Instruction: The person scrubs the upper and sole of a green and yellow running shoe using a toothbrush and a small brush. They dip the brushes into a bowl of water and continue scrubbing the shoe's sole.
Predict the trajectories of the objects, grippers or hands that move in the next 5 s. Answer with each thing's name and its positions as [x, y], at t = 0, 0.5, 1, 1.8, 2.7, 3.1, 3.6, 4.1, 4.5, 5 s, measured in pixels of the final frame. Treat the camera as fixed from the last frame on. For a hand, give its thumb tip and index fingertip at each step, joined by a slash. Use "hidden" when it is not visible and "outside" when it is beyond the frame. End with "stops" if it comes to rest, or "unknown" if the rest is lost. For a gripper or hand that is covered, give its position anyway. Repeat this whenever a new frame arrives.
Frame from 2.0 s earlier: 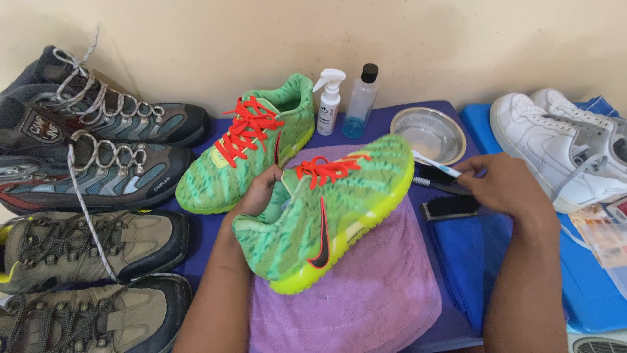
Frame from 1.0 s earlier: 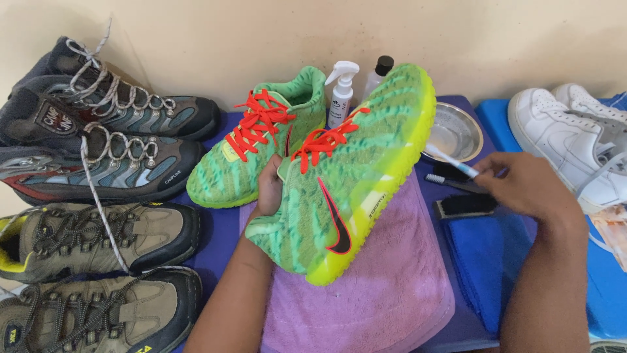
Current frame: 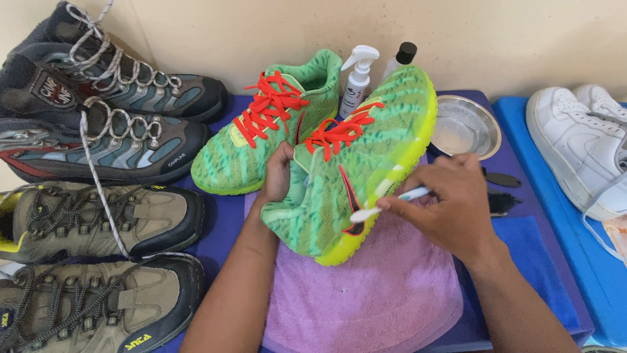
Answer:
green and yellow running shoe: [355, 169] [355, 169] [354, 168] [355, 158] [367, 164] [359, 196] [359, 188] [354, 174] [349, 180] [343, 189]
white and blue toothbrush: [404, 198] [410, 196] [411, 198] [420, 194] [416, 227] [412, 225] [421, 181] [405, 192] [400, 189] [405, 202]
left hand: [299, 150]/[298, 169] [296, 150]/[293, 165] [296, 152]/[291, 163] [296, 149]/[296, 158] [333, 175]/[336, 140] [339, 168]/[342, 174] [332, 162]/[339, 161] [323, 154]/[329, 152] [326, 165]/[329, 122] [356, 179]/[333, 122]
right hand: [379, 206]/[403, 197] [385, 203]/[412, 195] [385, 205]/[410, 201] [392, 199]/[418, 191] [406, 230]/[410, 229] [390, 220]/[414, 225] [407, 172]/[427, 178] [372, 190]/[403, 190] [368, 186]/[402, 187] [373, 202]/[407, 201]

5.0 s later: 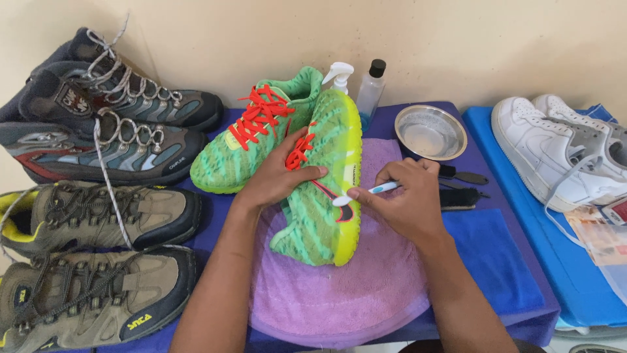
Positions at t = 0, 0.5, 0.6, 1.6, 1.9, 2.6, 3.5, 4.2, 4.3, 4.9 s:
white and blue toothbrush: [376, 190] [377, 195] [376, 190] [378, 197] [387, 192] [380, 207] [379, 221] [388, 215] [379, 235] [470, 223]
left hand: [333, 171]/[314, 126] [331, 168]/[316, 120] stops
right hand: [349, 191]/[379, 189] [347, 204]/[379, 194] [349, 196]/[382, 189] [350, 204]/[381, 197] [359, 198]/[391, 191] [350, 221]/[382, 206] [352, 232]/[384, 215] [362, 221]/[389, 215] [356, 253]/[383, 234] [470, 229]/[464, 221]

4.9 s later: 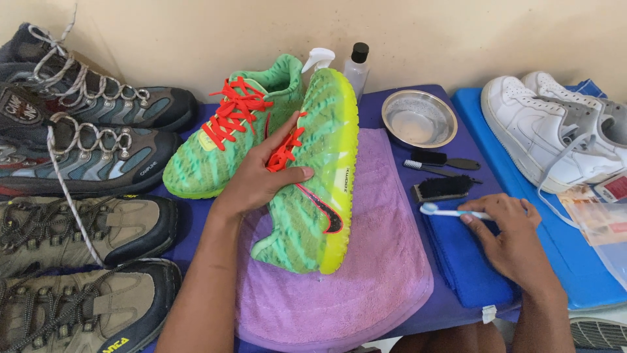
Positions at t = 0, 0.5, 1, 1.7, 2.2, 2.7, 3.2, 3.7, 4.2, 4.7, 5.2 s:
green and yellow running shoe: [313, 175] [315, 174] [315, 174] [317, 173] [316, 173] [317, 173] [317, 173] [319, 166] [319, 194] [308, 203] [302, 223]
slim black brush with white bristles: [441, 173] [441, 173] [441, 173] [437, 175] [448, 129] [437, 143] [435, 134] [443, 132] [439, 150] [439, 150] [433, 147]
left hand: [310, 172]/[300, 113] [312, 173]/[300, 113] [311, 173]/[301, 113] [315, 177]/[302, 112] [311, 174]/[301, 113] [311, 174]/[300, 113] [310, 174]/[298, 113] [302, 174]/[292, 115] [265, 146]/[308, 150] [259, 149]/[302, 144] [278, 134]/[319, 138]
right hand: [465, 219]/[458, 211] [468, 198]/[468, 179] [467, 164]/[455, 159] [419, 169]/[415, 165] [441, 131]/[437, 123] [451, 146]/[417, 138] [438, 135]/[431, 135] [443, 132]/[441, 129] [439, 159]/[442, 154] [443, 156]/[445, 141] [437, 156]/[438, 143]

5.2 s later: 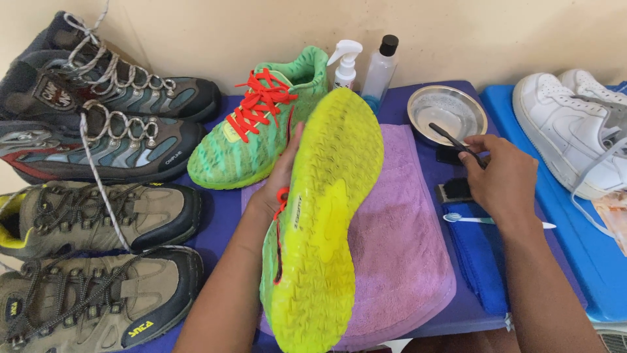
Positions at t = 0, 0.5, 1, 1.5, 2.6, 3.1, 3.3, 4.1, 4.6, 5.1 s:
green and yellow running shoe: [321, 218] [322, 215] [325, 217] [318, 232] [330, 150] [348, 172] [346, 171] [358, 173] stops
slim black brush with white bristles: [460, 146] [455, 145] [447, 133] [448, 130] [448, 130] [448, 130] [448, 130] [448, 130] [459, 147] [456, 153]
left hand: [301, 127]/[342, 133] [307, 127]/[335, 123] [311, 128]/[336, 125] [324, 131]/[358, 142] [281, 119]/[339, 110] [333, 120]/[351, 130] [319, 127]/[348, 131] [328, 120]/[336, 128] [320, 139]/[344, 127] [319, 139]/[340, 125]
right hand: [463, 155]/[466, 141] [456, 154]/[462, 140] [452, 157]/[458, 146] [345, 201]/[330, 167] [343, 174]/[361, 124] [383, 168]/[385, 148] [390, 157]/[378, 153] [459, 144]/[463, 142] [472, 156]/[478, 152] [463, 167]/[467, 167]

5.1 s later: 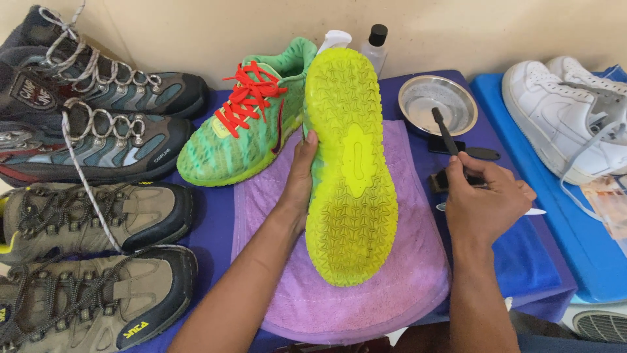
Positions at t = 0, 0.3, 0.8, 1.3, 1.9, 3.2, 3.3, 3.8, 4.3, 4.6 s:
slim black brush with white bristles: [450, 143] [444, 147] [411, 195] [397, 202] [421, 188] [395, 213] [415, 195] [404, 215] [398, 216] [392, 230]
left hand: [313, 131]/[333, 117] [319, 138]/[324, 125] [320, 139]/[322, 121] stops
right hand: [457, 157]/[461, 157] [455, 160]/[459, 156] [441, 199]/[437, 188] [409, 204]/[417, 199] [396, 200]/[438, 183] [365, 235]/[403, 213] [392, 210]/[426, 186] [378, 239]/[406, 213] [371, 238]/[400, 220] [361, 249]/[401, 228]

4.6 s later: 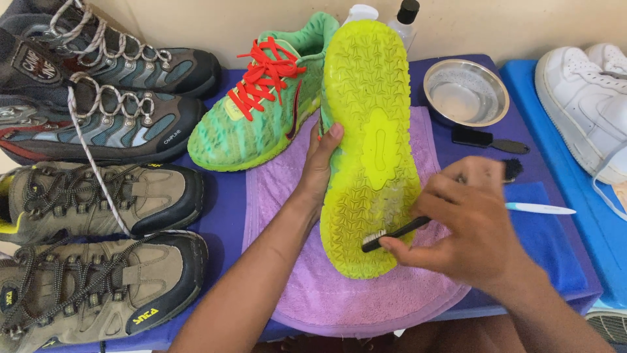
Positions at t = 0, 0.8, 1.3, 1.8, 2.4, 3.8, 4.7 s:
slim black brush with white bristles: [413, 226] [433, 222] [436, 212] [443, 212] [425, 235] [422, 238] [434, 135]
left hand: [337, 127]/[334, 107] [335, 127]/[333, 109] [336, 127]/[331, 107] [336, 128]/[329, 107] [331, 128]/[330, 107] [331, 128]/[329, 106] [336, 125]/[360, 97]
right hand: [379, 244]/[422, 224] [398, 238]/[429, 225] [407, 229]/[435, 213] [412, 225]/[448, 212] [390, 245]/[423, 237] [390, 250]/[419, 239] [406, 128]/[425, 134]

